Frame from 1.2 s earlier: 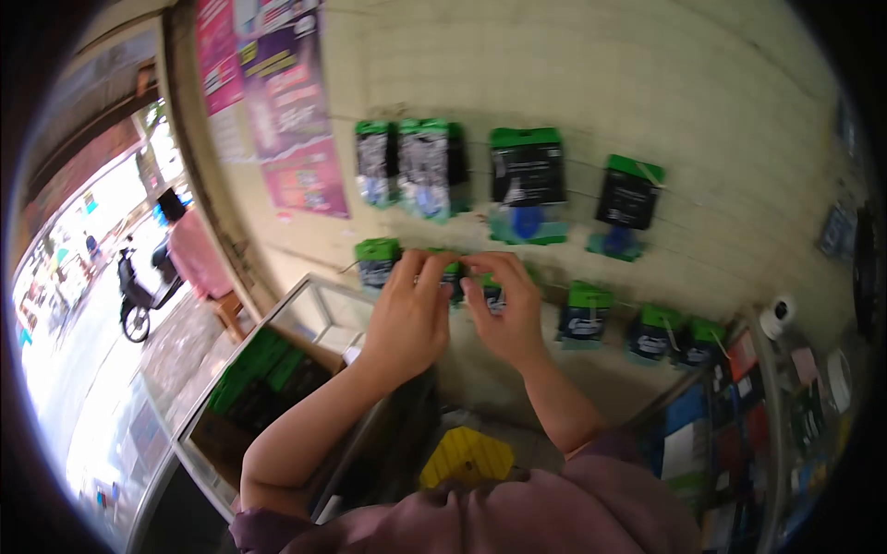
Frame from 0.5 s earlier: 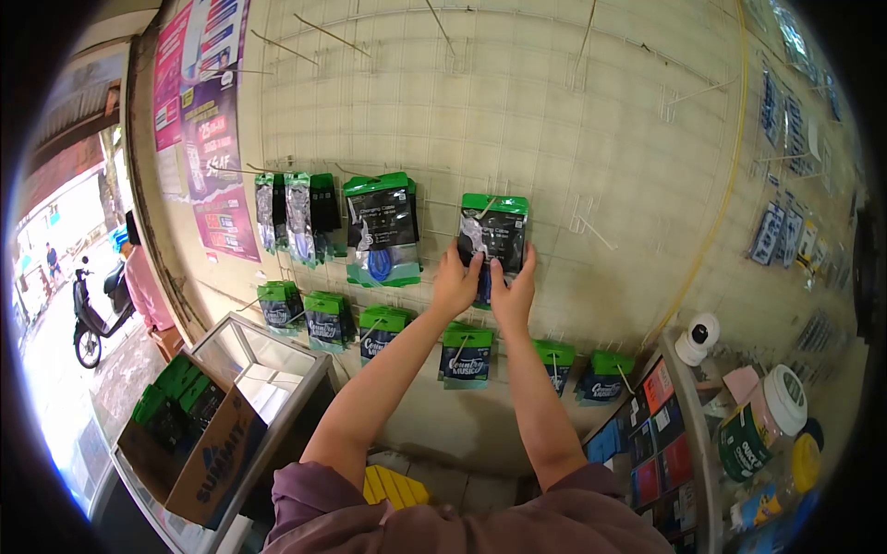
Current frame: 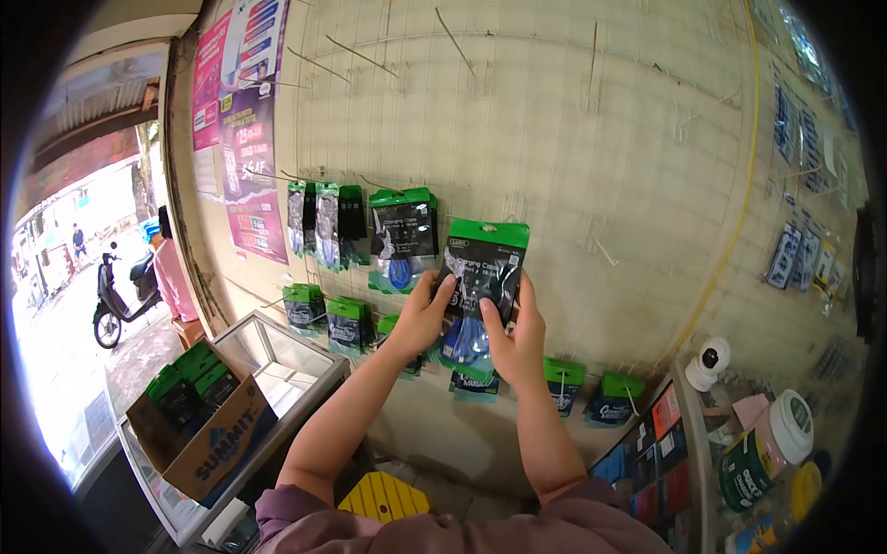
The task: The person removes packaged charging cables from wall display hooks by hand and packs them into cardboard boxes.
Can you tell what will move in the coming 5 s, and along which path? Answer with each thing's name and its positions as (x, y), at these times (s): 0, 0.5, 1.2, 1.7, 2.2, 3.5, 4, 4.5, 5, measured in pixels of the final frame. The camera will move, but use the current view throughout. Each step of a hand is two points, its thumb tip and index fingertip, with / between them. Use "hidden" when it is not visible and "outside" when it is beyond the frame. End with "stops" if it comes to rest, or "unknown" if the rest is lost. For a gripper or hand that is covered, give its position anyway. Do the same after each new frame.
green-black blue-cable packets, first bunch: (480, 298) (364, 306) (148, 389) (159, 390) hidden hidden hidden hidden hidden
green-black blue-cable packets, second bunch: (402, 240) (402, 240) (402, 240) (402, 240) (402, 240) (395, 240) (339, 235) (248, 238) (153, 375)
left hand: (451, 276)/(452, 282) (348, 310)/(341, 293) (150, 397)/(130, 373) (162, 410)/(150, 391) (177, 350)/(172, 344) (368, 238)/(362, 233) (309, 220)/(321, 230) (218, 231)/(224, 212) (153, 389)/(123, 362)
right hand: (488, 300)/(512, 266) (392, 333)/(425, 283) (169, 383)/(156, 354) (185, 392)/(169, 372) (190, 357)/(189, 344) (393, 246)/(418, 228) (340, 226)/(359, 204) (238, 240)/(255, 208) (158, 372)/(155, 345)

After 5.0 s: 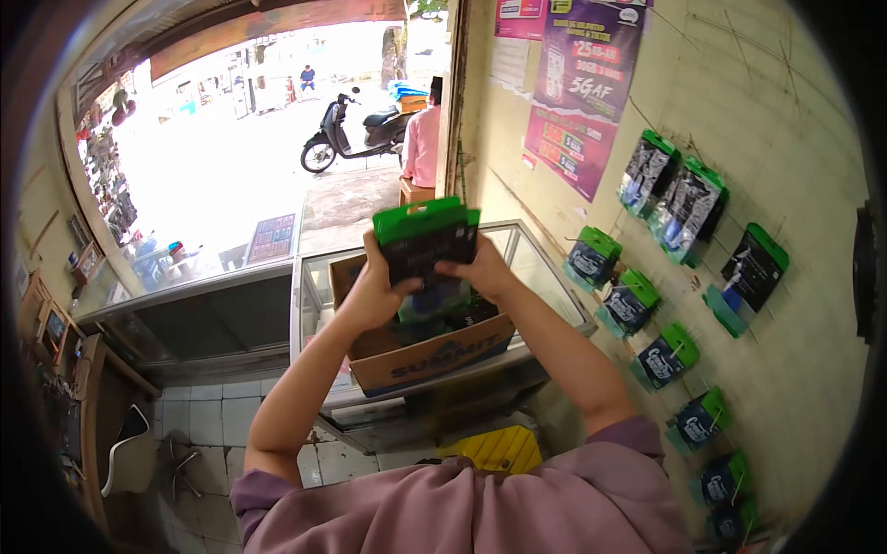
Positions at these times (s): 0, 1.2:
green-black blue-cable packets, second bunch: (428, 266) (462, 300)
left hand: (417, 281)/(386, 230) (462, 291)/(441, 285)
right hand: (438, 265)/(446, 229) (485, 291)/(495, 274)

